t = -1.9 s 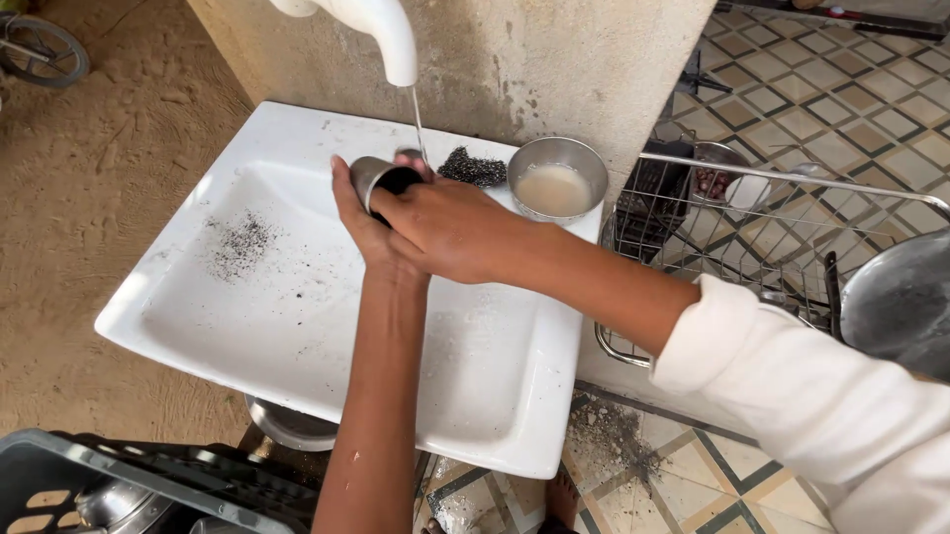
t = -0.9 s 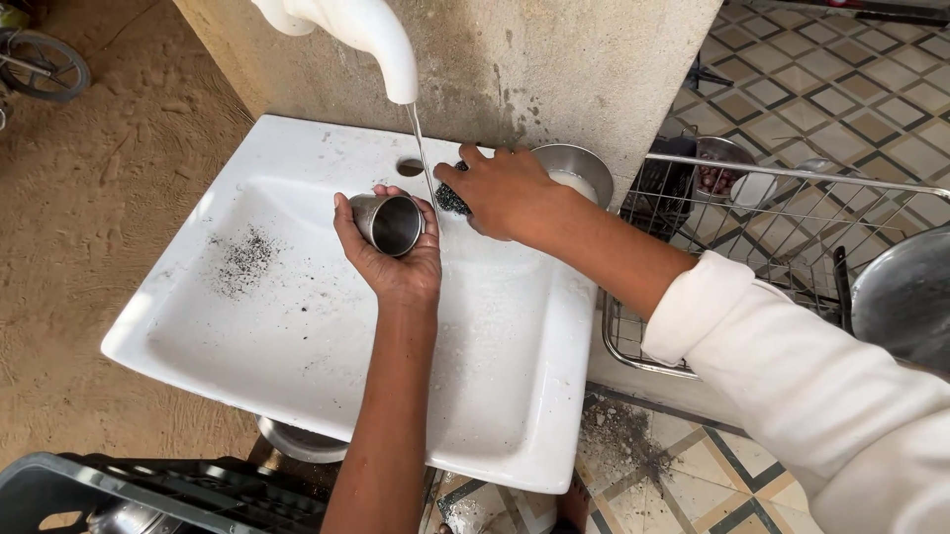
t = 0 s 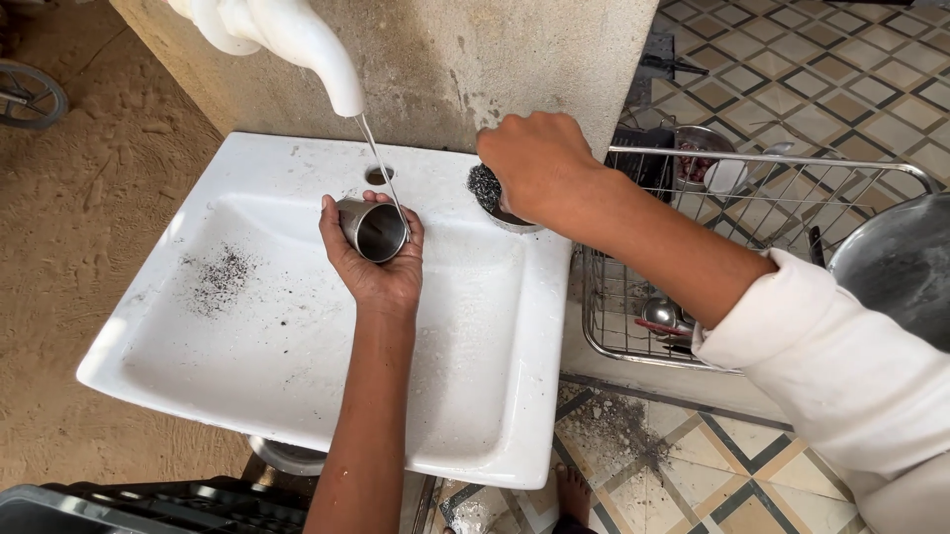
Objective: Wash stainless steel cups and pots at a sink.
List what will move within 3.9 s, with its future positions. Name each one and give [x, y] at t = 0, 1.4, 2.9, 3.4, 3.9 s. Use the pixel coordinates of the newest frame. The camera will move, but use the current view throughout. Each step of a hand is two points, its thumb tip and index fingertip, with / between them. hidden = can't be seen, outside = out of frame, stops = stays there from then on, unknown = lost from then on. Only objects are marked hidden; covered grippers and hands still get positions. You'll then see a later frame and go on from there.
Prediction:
small stainless steel cup: [373, 228] hidden [367, 205] [363, 242] [384, 220]
dark steel wool scrubber: [487, 187] [350, 208] hidden [414, 246] hidden
left hand: [321, 200]/[352, 200] [344, 206]/[382, 171] [343, 186]/[365, 197] [308, 241]/[362, 219] [318, 194]/[336, 195]
right hand: [518, 185]/[506, 158] [335, 237]/[334, 214] [334, 215]/[344, 233] [353, 281]/[373, 264] [371, 227]/[420, 193]

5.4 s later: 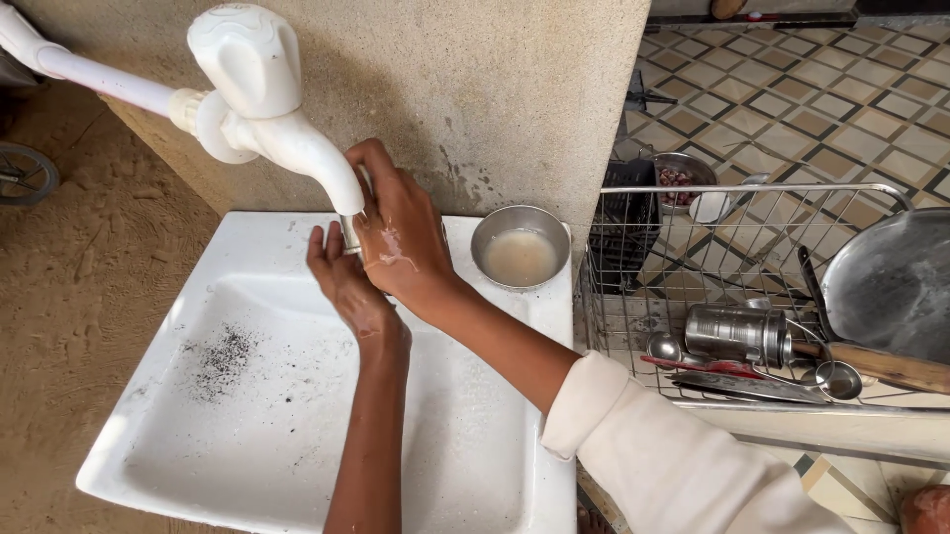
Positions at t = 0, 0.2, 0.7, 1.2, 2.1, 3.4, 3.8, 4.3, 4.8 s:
small stainless steel cup: [353, 230] [324, 245] [331, 280] [359, 255] [316, 273] [355, 293] [368, 271] [352, 244] [342, 251]
left hand: [339, 242]/[321, 224] [282, 260]/[293, 225] [264, 251]/[301, 254] [304, 222]/[356, 238] [259, 255]/[313, 234] [298, 231]/[338, 253] [314, 205]/[359, 240] [360, 219]/[353, 206] [307, 206]/[340, 214]
right hand: [344, 206]/[344, 174] [327, 224]/[341, 211] [314, 245]/[336, 243] [390, 275]/[329, 199] [302, 253]/[322, 273] [380, 260]/[364, 273] [400, 244]/[381, 250] [396, 201]/[362, 211] [363, 246]/[354, 265]

